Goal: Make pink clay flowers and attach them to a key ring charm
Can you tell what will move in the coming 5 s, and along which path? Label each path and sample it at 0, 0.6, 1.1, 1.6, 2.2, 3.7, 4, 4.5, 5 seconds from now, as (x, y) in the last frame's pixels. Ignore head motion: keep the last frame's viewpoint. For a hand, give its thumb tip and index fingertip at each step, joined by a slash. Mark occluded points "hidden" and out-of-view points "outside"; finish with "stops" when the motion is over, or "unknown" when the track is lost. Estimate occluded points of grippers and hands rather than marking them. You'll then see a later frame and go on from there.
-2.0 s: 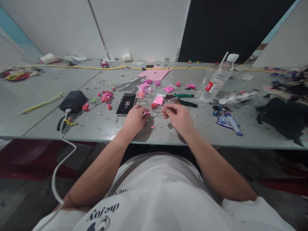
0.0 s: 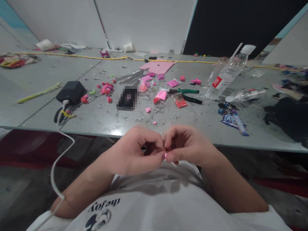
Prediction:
small pink clay rose: (154, 123) (154, 123) (156, 124) (161, 135) (165, 149) (172, 154) (173, 155) (171, 156) (171, 157)
pink clay petal: (166, 156) (176, 118) (175, 118) (174, 143) (170, 152) hidden hidden hidden hidden
left hand: (168, 157)/(156, 162) (151, 123)/(151, 117) (158, 124)/(157, 124) (162, 145)/(158, 136) (166, 166)/(161, 150) (172, 167)/(169, 158) (173, 161)/(173, 158) (170, 167)/(173, 161) (169, 162)/(177, 160)
right hand: (164, 162)/(168, 149) (175, 118)/(179, 122) (174, 118)/(176, 125) (171, 146)/(174, 147) (166, 158)/(172, 155) (169, 161)/(178, 163) (169, 165)/(176, 165) (167, 164)/(187, 163) (165, 171)/(183, 166)

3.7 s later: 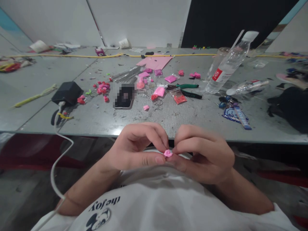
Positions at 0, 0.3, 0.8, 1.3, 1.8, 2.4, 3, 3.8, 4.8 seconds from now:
small pink clay rose: (168, 153) (169, 154) (168, 155) (168, 157) (151, 119) (150, 118) (152, 118) (153, 117) (152, 122)
left hand: (169, 167)/(165, 158) (169, 160)/(170, 158) (167, 166)/(170, 160) (166, 162)/(174, 159) (152, 119)/(153, 119) (148, 118)/(152, 119) (153, 120)/(154, 122) (156, 120)/(154, 117) (153, 122)/(154, 123)
right hand: (166, 161)/(175, 163) (166, 164)/(173, 165) (164, 164)/(185, 162) (161, 172)/(181, 165) (168, 119)/(177, 127) (160, 121)/(167, 126) (151, 119)/(157, 117) (153, 120)/(153, 119) (158, 116)/(158, 117)

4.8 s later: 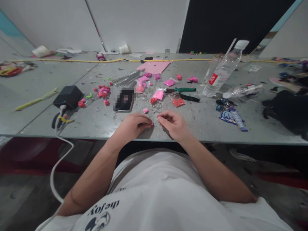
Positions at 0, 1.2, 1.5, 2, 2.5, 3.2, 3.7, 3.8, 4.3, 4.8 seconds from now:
pink clay lump: (145, 110) (157, 114) (153, 113) (148, 114) stops
pink clay petal: hidden hidden hidden (160, 114) (160, 114) (159, 120) (158, 137) (158, 138) (163, 153) (164, 140)
left hand: (152, 125)/(154, 126) (157, 117)/(159, 112) (154, 115)/(155, 112) (149, 116)/(149, 114) (146, 115)/(149, 111) (150, 114)/(150, 114) (165, 137)/(163, 139) (166, 139)/(163, 140) (168, 151)/(165, 154) (164, 152)/(163, 154)
right hand: (157, 119)/(157, 119) (158, 115)/(158, 117) (170, 108)/(171, 115) (159, 113)/(163, 115) (158, 114)/(159, 115) (156, 120)/(160, 119) (158, 145)/(154, 142) (161, 144)/(155, 144) (162, 157)/(163, 151) (162, 164)/(166, 150)

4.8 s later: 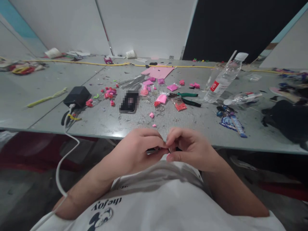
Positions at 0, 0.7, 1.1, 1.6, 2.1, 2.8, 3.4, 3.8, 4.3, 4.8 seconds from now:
small pink clay rose: (154, 126) (154, 125) (157, 125) (160, 141) (162, 143) (163, 147) (160, 154) (160, 149) (162, 150) (160, 142)
pink clay petal: (166, 141) (167, 131) (170, 137) (166, 146) (166, 148) hidden hidden hidden hidden hidden
left hand: (167, 152)/(165, 153) (156, 125)/(156, 126) (157, 126)/(161, 126) (160, 142)/(166, 140) (160, 144)/(168, 143) (164, 147)/(169, 149) (163, 159)/(171, 158) (160, 154)/(168, 149) (160, 149)/(169, 150) (161, 145)/(166, 144)
right hand: (165, 162)/(169, 149) (165, 132)/(170, 134) (167, 139)/(168, 139) (161, 151)/(164, 148) (160, 152)/(165, 152) (161, 155)/(167, 159) (161, 156)/(177, 164) (162, 149)/(174, 157) (160, 153)/(173, 158) (162, 146)/(171, 151)

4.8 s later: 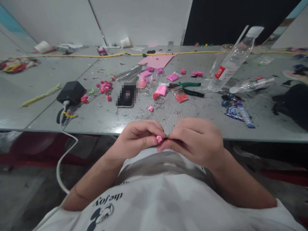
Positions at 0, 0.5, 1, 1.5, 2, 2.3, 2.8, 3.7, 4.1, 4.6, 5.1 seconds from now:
small pink clay rose: (159, 139) (154, 122) (150, 124) stops
pink clay petal: hidden hidden hidden hidden hidden hidden (160, 109) (159, 109) (160, 109) (158, 109) (158, 125)
left hand: (160, 141)/(166, 140) (153, 122)/(156, 122) (146, 122)/(154, 122) (152, 110)/(152, 108) (156, 112)/(156, 106) (158, 115)/(158, 112) (152, 110)/(154, 107) (157, 114)/(161, 111) (158, 119)/(165, 110) (154, 110)/(157, 110) (160, 126)/(157, 131)
right hand: (161, 142)/(171, 148) (163, 117)/(172, 124) (164, 117)/(171, 124) (167, 113)/(171, 121) (156, 109)/(155, 110) (157, 114)/(158, 116) (159, 111)/(160, 112) (159, 111)/(156, 110) (161, 110)/(158, 108) (161, 109)/(159, 109) (158, 128)/(158, 127)

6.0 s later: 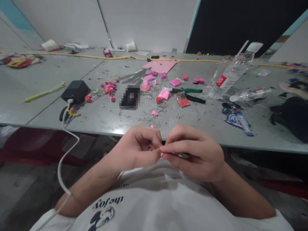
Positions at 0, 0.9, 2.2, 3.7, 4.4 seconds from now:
small pink clay rose: (152, 126) (152, 127) (165, 140) (168, 154) (153, 125)
pink clay petal: (162, 154) (174, 120) (169, 145) hidden hidden
left hand: (173, 155)/(158, 158) (151, 127)/(158, 125) (165, 144)/(172, 137) (167, 153)/(177, 155) (150, 124)/(156, 126)
right hand: (164, 156)/(157, 156) (173, 120)/(173, 125) (171, 144)/(166, 144) (177, 179)/(186, 172) (166, 122)/(172, 130)

